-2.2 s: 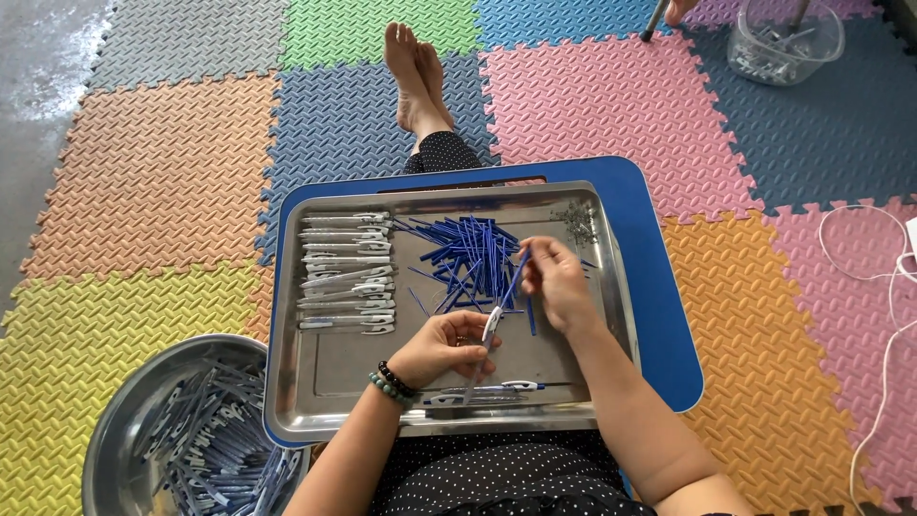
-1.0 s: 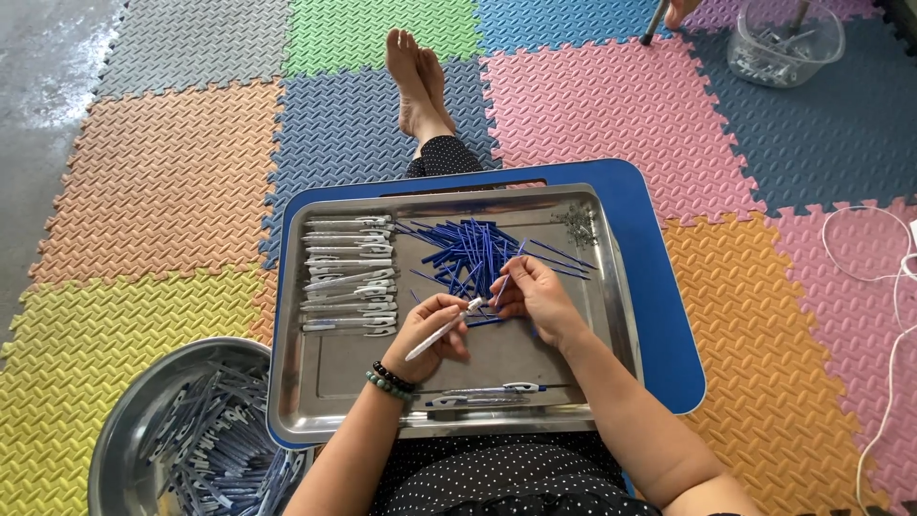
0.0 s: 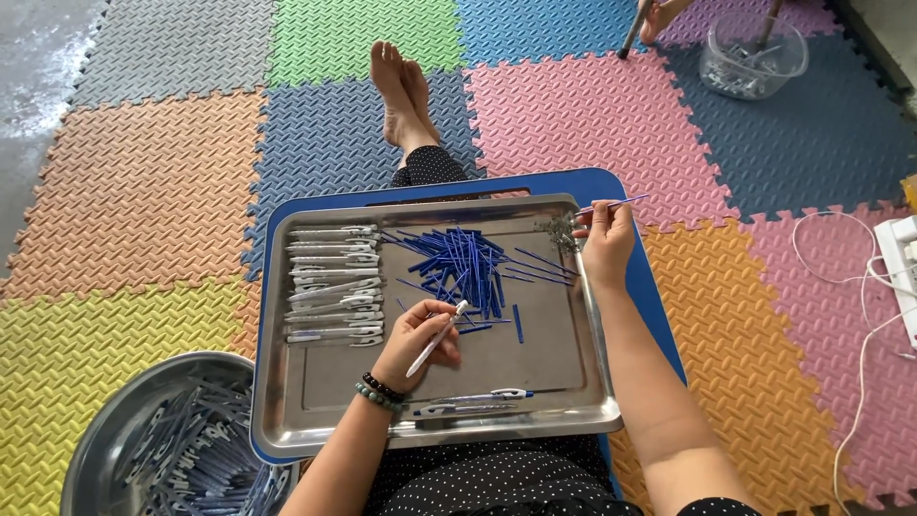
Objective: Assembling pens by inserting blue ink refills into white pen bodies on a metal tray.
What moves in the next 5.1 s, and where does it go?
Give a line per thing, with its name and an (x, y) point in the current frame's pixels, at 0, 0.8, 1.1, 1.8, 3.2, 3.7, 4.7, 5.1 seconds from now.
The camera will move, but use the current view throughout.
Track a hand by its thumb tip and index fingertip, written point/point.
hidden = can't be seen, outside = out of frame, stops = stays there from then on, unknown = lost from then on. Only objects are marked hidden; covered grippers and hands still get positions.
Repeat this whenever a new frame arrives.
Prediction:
white pen body: (487, 396) (487, 396) (495, 396) (474, 288) (449, 312) (448, 312) (458, 333) (463, 345)
blue ink refill: (610, 205) (618, 207) (619, 209) (614, 205) (486, 282) (484, 289) hidden hidden
left hand: (445, 315)/(451, 309) (369, 278)/(377, 265) (477, 408)/(474, 389) (456, 304)/(466, 294) (450, 318)/(448, 288) (450, 320)/(443, 291) (458, 337)/(460, 304) (462, 353)/(474, 321)
right hand: (604, 200)/(594, 204) (610, 204)/(601, 207) (611, 205)/(602, 209) (605, 203)/(595, 209) (455, 302)/(464, 295) (451, 304)/(459, 300) (469, 280)/(465, 284) (484, 263)/(476, 274)

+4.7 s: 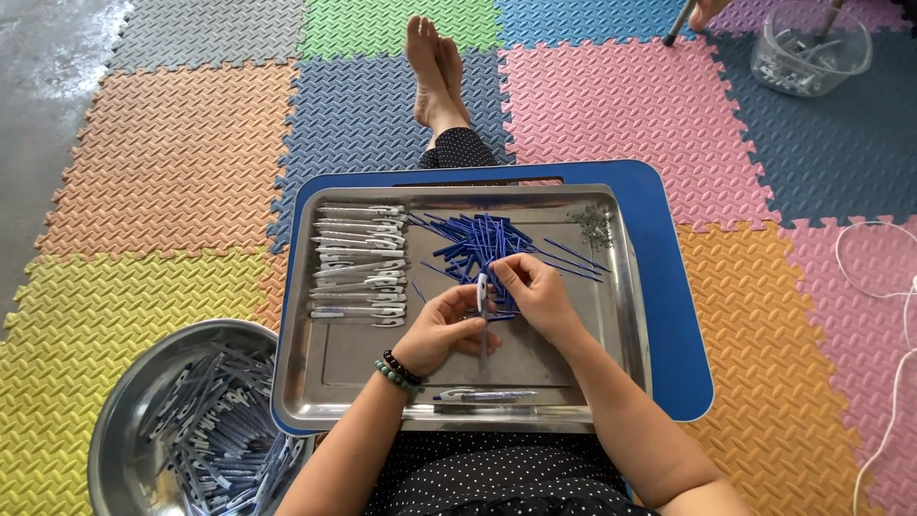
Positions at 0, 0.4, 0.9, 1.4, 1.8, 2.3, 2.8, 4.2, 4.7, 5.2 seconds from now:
white pen body: (483, 318) (487, 331) (479, 328) (483, 343) (470, 344) (464, 337) (458, 294) hidden hidden hidden
white pen body: (484, 394) (484, 394) (484, 394) (484, 394) (484, 394) (484, 394) (484, 394) (498, 358) (494, 320) (477, 302)
blue ink refill: hidden hidden (497, 267) (519, 274) (511, 267) (628, 201) (652, 212) (627, 209) (529, 255) (516, 276)
left hand: (481, 322)/(485, 290) (485, 339)/(498, 308) (477, 331)/(483, 277) (482, 343)/(497, 306) (473, 326)/(484, 298) (468, 316)/(478, 292) (461, 296)/(443, 243) (483, 359)/(484, 347) (482, 298)/(486, 281) (459, 285)/(463, 261)
right hand: (497, 265)/(492, 270) (514, 250)/(504, 261) (504, 258)/(504, 257) (542, 240)/(530, 248) (508, 269)/(501, 274) (609, 204)/(612, 209) (642, 209)/(636, 211) (625, 207)/(619, 210) (501, 276)/(505, 267) (485, 291)/(487, 287)

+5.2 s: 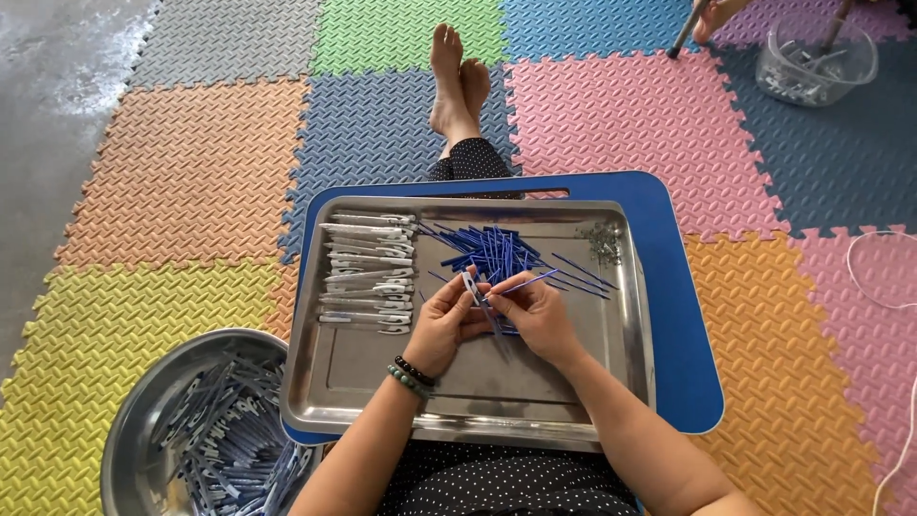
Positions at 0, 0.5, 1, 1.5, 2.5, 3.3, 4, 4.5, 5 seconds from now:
white pen body: (484, 310) (487, 313) (487, 316) (485, 325) (483, 351) (477, 352) (360, 240) hidden hidden
blue ink refill: (523, 284) (520, 283) (502, 305) hidden hidden hidden hidden hidden hidden
blue ink refill: hidden hidden hidden hidden hidden (517, 274) (630, 218) (640, 221) (643, 218)
left hand: (467, 293)/(471, 268) (471, 295)/(473, 271) (470, 298)/(472, 279) (474, 304)/(478, 286) (477, 321)/(485, 299) (479, 316)/(488, 305) (409, 258)/(407, 238) (389, 243)/(368, 222) (400, 264)/(401, 234)
right hand: (493, 298)/(494, 294) (485, 297)/(489, 293) (484, 305)/(476, 294) (502, 282)/(508, 255) (517, 273)/(512, 277) (520, 264)/(512, 272) (622, 215)/(625, 215) (630, 219)/(631, 221) (632, 218)/(631, 218)

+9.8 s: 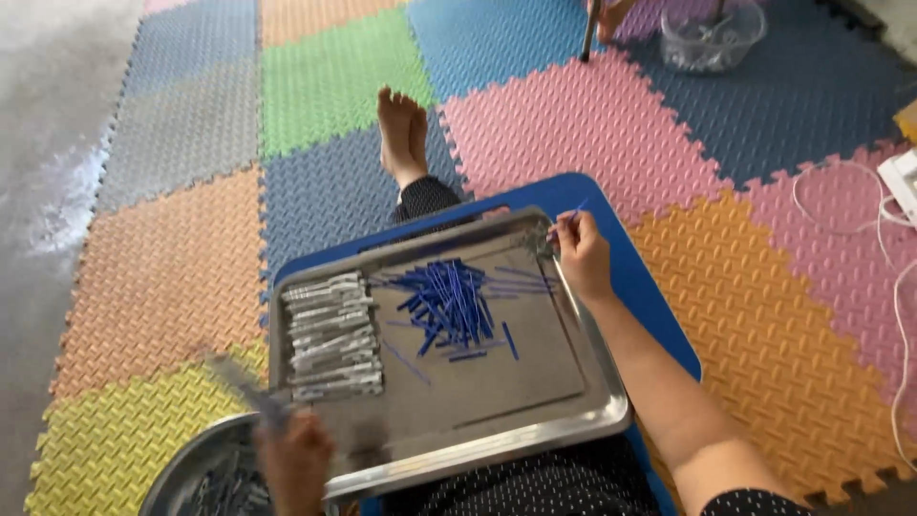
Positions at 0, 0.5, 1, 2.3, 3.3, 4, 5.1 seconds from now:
blue ink refill: (569, 221) (568, 213) (561, 222) (471, 296) (466, 321) hidden hidden
bunch of white pens: (252, 393) (509, 380) (500, 384) (489, 393) stops
white pen body: hidden hidden hidden (453, 338) (451, 335) (465, 347) (467, 357)
left hand: (305, 423)/(299, 420) (477, 403)/(474, 385) (457, 410)/(460, 381) (451, 339)/(442, 313) (450, 338)/(441, 316) (464, 356)/(462, 326) (469, 364)/(472, 335)
right hand: (559, 226)/(559, 224) (556, 225)/(555, 222) (550, 227)/(551, 226) (449, 316)/(453, 309) (444, 326)/(439, 321) (454, 302)/(458, 310) (459, 299)/(477, 311)

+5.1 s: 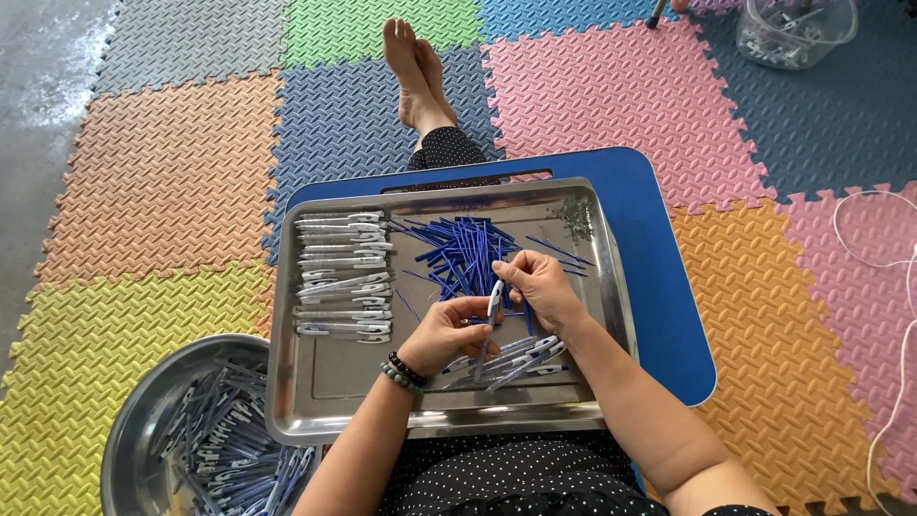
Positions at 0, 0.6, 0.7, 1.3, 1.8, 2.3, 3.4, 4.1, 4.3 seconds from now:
white pen body: (489, 322) (491, 321) (492, 317) (491, 319) (487, 320) (485, 316) (469, 329) (451, 335) (452, 335)
left hand: (488, 330)/(494, 301) (489, 333)/(492, 302) (490, 333)/(492, 302) (487, 329)/(488, 299) (483, 326)/(489, 297) (481, 326)/(486, 297) (467, 312)/(476, 280) (452, 311)/(461, 295) (453, 311)/(460, 295)
right hand: (494, 262)/(510, 278) (490, 267)/(508, 280) (489, 269)/(507, 280) (490, 264)/(506, 281) (488, 263)/(499, 278) (491, 261)/(505, 277) (499, 258)/(494, 252) (507, 255)/(494, 256) (494, 269)/(483, 266)

